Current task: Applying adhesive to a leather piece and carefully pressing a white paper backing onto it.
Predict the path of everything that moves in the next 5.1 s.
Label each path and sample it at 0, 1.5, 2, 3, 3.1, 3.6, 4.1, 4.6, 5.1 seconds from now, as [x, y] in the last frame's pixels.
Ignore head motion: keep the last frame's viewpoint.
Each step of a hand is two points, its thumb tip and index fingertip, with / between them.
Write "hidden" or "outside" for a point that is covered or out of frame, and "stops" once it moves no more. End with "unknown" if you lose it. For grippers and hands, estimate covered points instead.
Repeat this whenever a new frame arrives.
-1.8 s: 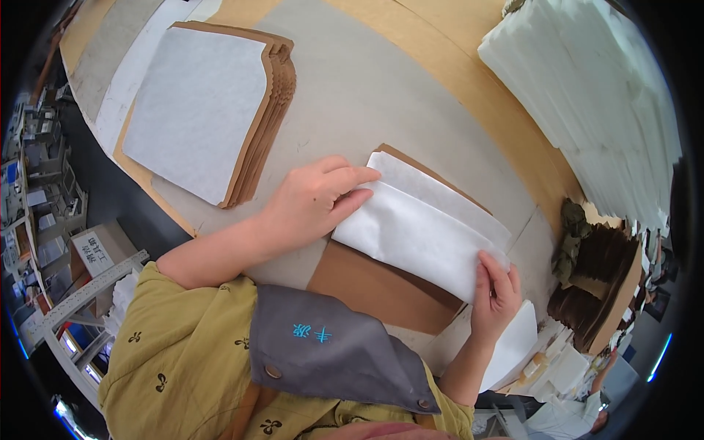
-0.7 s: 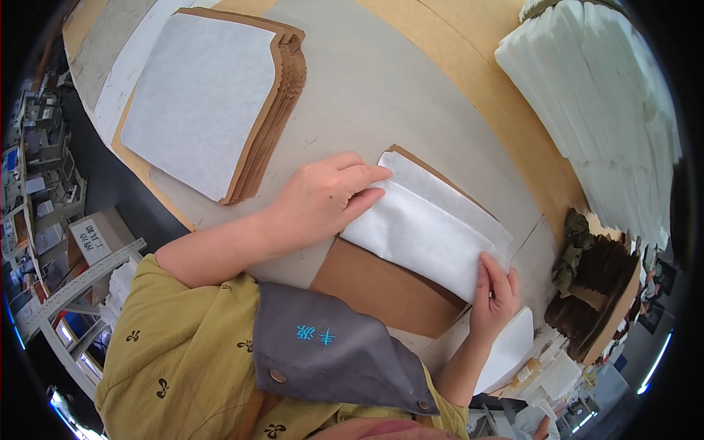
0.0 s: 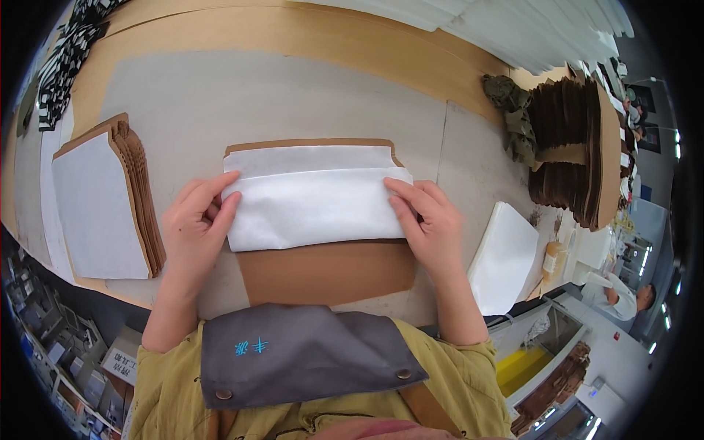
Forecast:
white paper backing sheet: [316, 201] [311, 195] [314, 200] [329, 194] [328, 194] [323, 196] [316, 184] [315, 198] [311, 211]
left hand: [233, 198]/[233, 175] [238, 199]/[240, 177] [221, 195]/[221, 172] [349, 248]/[364, 151] [351, 247]/[365, 149] [280, 222]/[297, 170] [224, 231]/[206, 194] [239, 230]/[226, 180] [251, 239]/[231, 153]
right hand: [396, 200]/[393, 183] [398, 198]/[395, 177] [389, 198]/[389, 181] [402, 205]/[411, 179] [399, 204]/[413, 179] [400, 184]/[410, 162] [407, 184]/[409, 160] [422, 198]/[417, 179] [432, 235]/[422, 232]

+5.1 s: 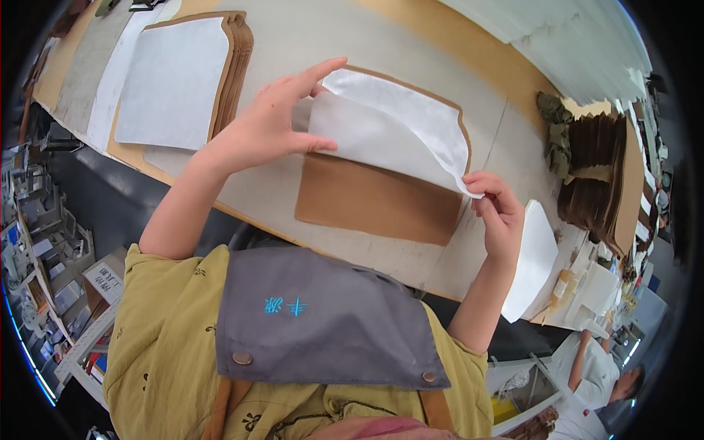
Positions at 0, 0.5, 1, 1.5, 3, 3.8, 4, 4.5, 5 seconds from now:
white paper backing sheet: [389, 134] [389, 148] [410, 109] [417, 73] [384, 158] [385, 159] [382, 156] [383, 157] [390, 159]
left hand: [327, 141]/[345, 61] [291, 183]/[327, 172] [346, 68]/[362, 52] [364, 20]/[381, 4] [295, 198]/[312, 197] [291, 200]/[311, 199] [294, 201]/[310, 199] [287, 206]/[307, 204] [356, 226]/[398, 162]
right hand: [477, 200]/[472, 190] [464, 215]/[461, 200] [498, 136]/[496, 128] [513, 89]/[512, 81] [465, 229]/[459, 216] [458, 233]/[454, 222] stops

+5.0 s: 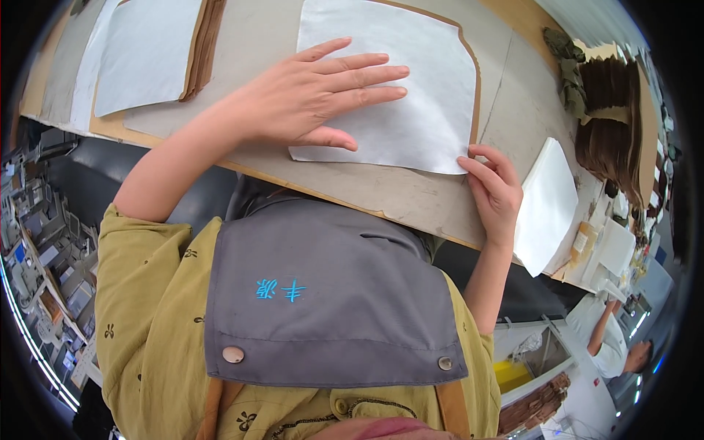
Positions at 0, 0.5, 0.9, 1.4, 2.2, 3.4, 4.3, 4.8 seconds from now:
white paper backing sheet: [387, 88] [381, 88] [382, 88] [383, 87] [369, 68] [381, 75] [391, 89] [384, 95]
left hand: [355, 162]/[397, 88] [379, 183]/[432, 127] [385, 211]/[442, 155] [434, 164]/[447, 149] [369, 58]/[377, 52] [418, 106]/[413, 100] [432, 104]/[445, 74] [436, 149]/[447, 68]
right hand: [470, 172]/[465, 159] [463, 174]/[458, 162] [466, 176]/[458, 162] [462, 168]/[470, 163] [458, 166]/[468, 168] [480, 82]/[475, 85] [468, 145]/[463, 131] [471, 153]/[468, 137]

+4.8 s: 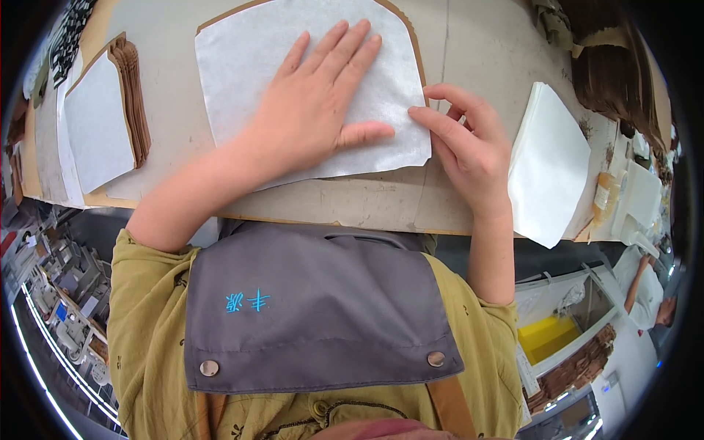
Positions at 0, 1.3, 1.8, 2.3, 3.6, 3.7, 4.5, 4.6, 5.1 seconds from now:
left hand: [387, 136]/[374, 38] [373, 165]/[392, 62] [310, 154]/[354, 101] [381, 117]/[427, 110] [380, 103]/[406, 110] [378, 104]/[405, 111] [380, 114]/[397, 109] [387, 113]/[400, 108] [412, 121]/[442, 103]
right hand: [435, 129]/[419, 113] [467, 123]/[469, 109] [444, 172]/[450, 159] [435, 171]/[436, 156] [439, 174]/[431, 152] [439, 174]/[431, 151] [437, 172]/[429, 151] [438, 168]/[432, 147] [432, 159]/[416, 139]

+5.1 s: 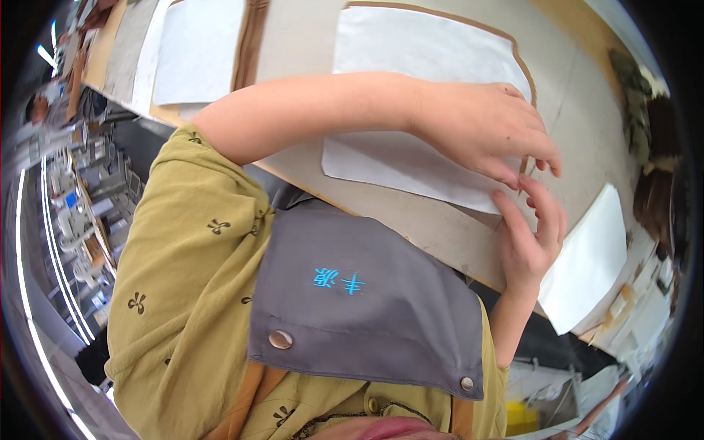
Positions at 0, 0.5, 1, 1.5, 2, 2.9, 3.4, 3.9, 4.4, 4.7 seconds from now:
left hand: [509, 177]/[538, 174] [338, 178]/[364, 134] [340, 202]/[366, 165] [328, 203]/[348, 173] [327, 201]/[337, 171] [332, 135]/[348, 116] [335, 110]/[354, 94] [517, 82]/[522, 79] [512, 83]/[520, 79] [506, 76]/[517, 73]
right hand: [506, 216]/[503, 194] [521, 212]/[509, 192] [523, 211]/[509, 193] [488, 190]/[498, 152] [427, 185]/[480, 134] [399, 140]/[434, 72] [516, 135]/[554, 108] [534, 131]/[533, 108] stops

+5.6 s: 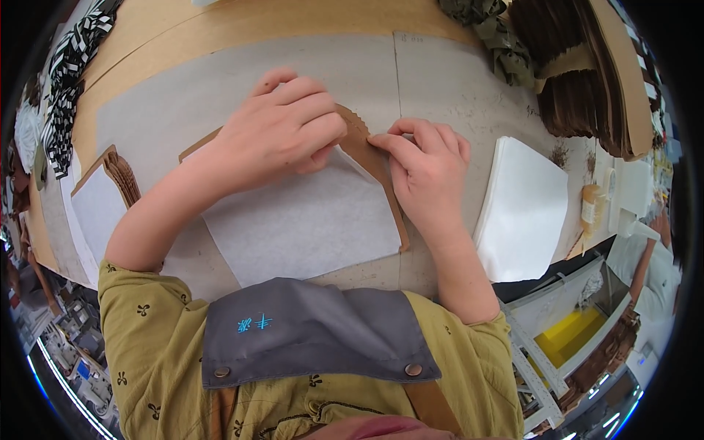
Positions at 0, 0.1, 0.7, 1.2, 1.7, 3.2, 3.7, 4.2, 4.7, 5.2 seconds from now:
left hand: [316, 135]/[326, 134] [307, 135]/[321, 133] [256, 230]/[243, 176] [262, 235]/[246, 182] [256, 234]/[241, 181] [277, 280]/[242, 235] [275, 277]/[242, 241] [259, 274]/[257, 271] [225, 280]/[220, 274] [246, 285]/[240, 275]
right hand: [391, 151]/[378, 145] [391, 152]/[379, 146] [269, 236]/[249, 174] [316, 188]/[349, 116] [330, 207]/[365, 133] [338, 278]/[370, 217] [427, 241]/[469, 208] [430, 237]/[451, 213] [389, 253]/[386, 243] [294, 263]/[285, 261]

